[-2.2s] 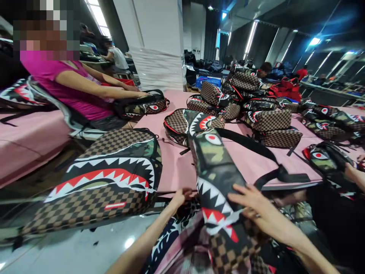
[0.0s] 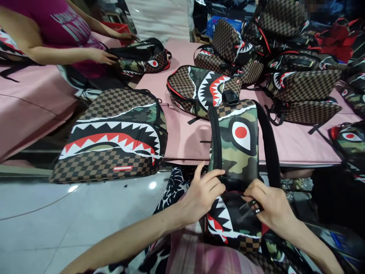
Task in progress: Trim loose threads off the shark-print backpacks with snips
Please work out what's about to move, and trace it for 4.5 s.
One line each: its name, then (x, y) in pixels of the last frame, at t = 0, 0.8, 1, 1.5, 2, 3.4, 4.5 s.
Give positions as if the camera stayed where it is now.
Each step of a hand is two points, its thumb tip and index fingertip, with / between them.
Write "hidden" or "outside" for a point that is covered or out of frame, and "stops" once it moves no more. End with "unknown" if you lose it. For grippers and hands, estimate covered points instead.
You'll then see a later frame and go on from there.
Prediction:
shark-print checkered camo backpack: (235, 179) (237, 177) (238, 175) (240, 183) (237, 185) (228, 111) (229, 87)
small black thread snips: (253, 205) (259, 234) (259, 243) (264, 233) (259, 204) hidden (256, 105)
left hand: (221, 191)/(223, 193) (220, 204)/(228, 204) (222, 209)/(229, 211) (228, 201)/(230, 195) (231, 125)/(231, 124) (208, 96)/(208, 102) (200, 116)/(198, 128)
right hand: (251, 197)/(245, 199) (254, 217)/(244, 217) (253, 223)/(243, 223) (255, 217)/(246, 217) (247, 196)/(246, 202) unknown

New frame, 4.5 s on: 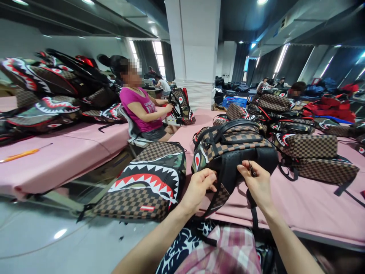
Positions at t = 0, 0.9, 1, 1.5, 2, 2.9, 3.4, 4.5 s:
shark-print checkered camo backpack: (234, 158) (234, 161) (234, 161) (233, 158) (238, 174) (242, 173) (240, 167) (231, 166)
small black thread snips: (252, 169) (233, 184) (240, 182) (268, 175) (285, 188) (313, 177) (287, 181) (250, 130)
left hand: (218, 175)/(216, 181) (219, 175)/(215, 186) (211, 168)/(211, 187) (223, 178)/(221, 182) (247, 216)/(244, 220) (214, 170)/(209, 179) (261, 179)/(256, 167) (251, 180)/(244, 160)
right hand: (239, 168)/(240, 169) (239, 184)/(238, 182) (242, 185)/(241, 180) (252, 175)/(256, 169) (263, 181)/(265, 172) (296, 167)/(295, 170) (285, 173)/(277, 171) (239, 138)/(234, 137)

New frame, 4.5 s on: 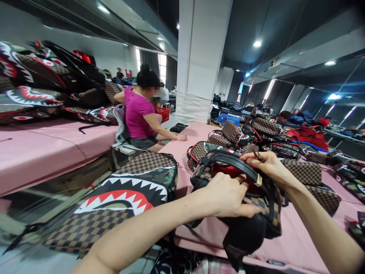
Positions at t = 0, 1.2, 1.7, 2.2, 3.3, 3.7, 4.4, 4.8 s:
shark-print checkered camo backpack: (237, 194) (239, 195) (248, 199) (242, 193) (247, 216) (252, 220) outside (220, 248)
small black thread snips: (258, 158) (269, 158) (288, 177) (309, 198) (292, 231) (309, 247) outside (249, 222)
left hand: (260, 214)/(249, 188) (238, 153)/(229, 160) (279, 214)/(277, 211) (263, 185)/(244, 179) (224, 206)/(216, 215) (256, 244)/(253, 252) (272, 257)/(283, 249) (212, 187)/(221, 194)
right hand: (247, 164)/(240, 162) (256, 162)/(257, 167) unknown

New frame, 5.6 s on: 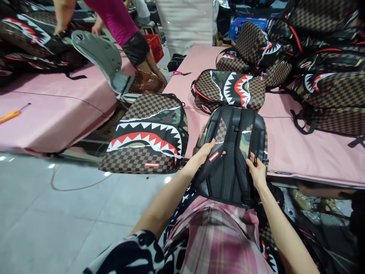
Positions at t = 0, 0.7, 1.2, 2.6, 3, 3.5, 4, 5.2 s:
shark-print checkered camo backpack: (231, 158) (232, 156) (232, 154) (234, 151) (235, 151) stops
small black thread snips: (254, 161) (236, 152) (230, 161) (261, 168) (262, 169) (256, 176) (255, 176) (267, 186)
left hand: (217, 139)/(225, 147) (221, 148)/(223, 153) (224, 149)/(224, 156) (220, 161)/(221, 164) (247, 169)/(245, 167) (252, 170)/(249, 172) (251, 170)/(248, 173) (251, 170)/(246, 174)
right hand: (249, 158)/(251, 151) (236, 154)/(238, 149) (229, 164)/(229, 161) (252, 169)/(251, 169) (251, 169)/(248, 168) (259, 180)/(259, 176) (258, 180)/(259, 175) (266, 181)/(261, 178)

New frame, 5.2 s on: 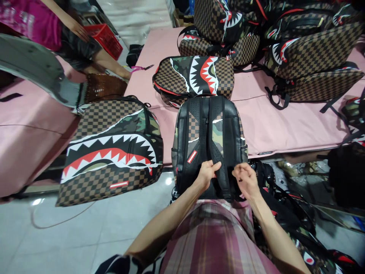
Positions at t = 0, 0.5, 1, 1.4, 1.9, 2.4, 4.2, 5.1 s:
small black thread snips: (242, 175) (233, 161) (234, 161) (228, 162) (229, 162) (229, 162) (234, 164) (233, 167)
left hand: (224, 163)/(222, 167) (222, 165)/(219, 158) (218, 158)/(219, 162) stops
right hand: (240, 170)/(237, 167) (225, 164)/(225, 166) (231, 164)/(232, 159) (231, 165)/(230, 162) (232, 165)/(231, 161) (231, 165)/(230, 163) (229, 172)/(230, 172) (232, 165)/(229, 167)

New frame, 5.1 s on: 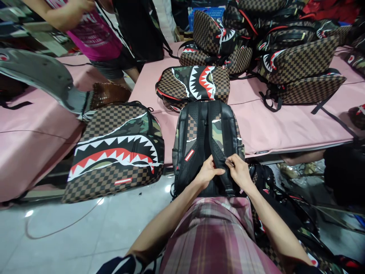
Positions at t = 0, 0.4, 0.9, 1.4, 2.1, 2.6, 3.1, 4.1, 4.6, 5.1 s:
shark-print checkered camo backpack: (208, 149) (208, 149) (208, 148) (208, 148) (205, 153) (207, 137) (213, 130) (211, 143) (208, 139) (204, 136)
small black thread snips: (230, 162) (235, 163) (231, 163) (230, 163) (236, 154) (245, 110) (251, 115) (262, 127) (259, 129) (241, 108)
left hand: (226, 173)/(224, 157) (225, 172)/(223, 156) (224, 173)/(223, 155) (223, 173)/(223, 155) (226, 169)/(225, 168) (200, 86)/(202, 85) (231, 89)/(222, 92) (182, 131)/(179, 119) (167, 98)/(171, 103) (174, 95)/(174, 91)
right hand: (228, 161)/(226, 162) (235, 166)/(236, 161) (232, 164)/(231, 163) (232, 164)/(231, 163) (227, 154)/(228, 153) (237, 111)/(239, 112) unknown

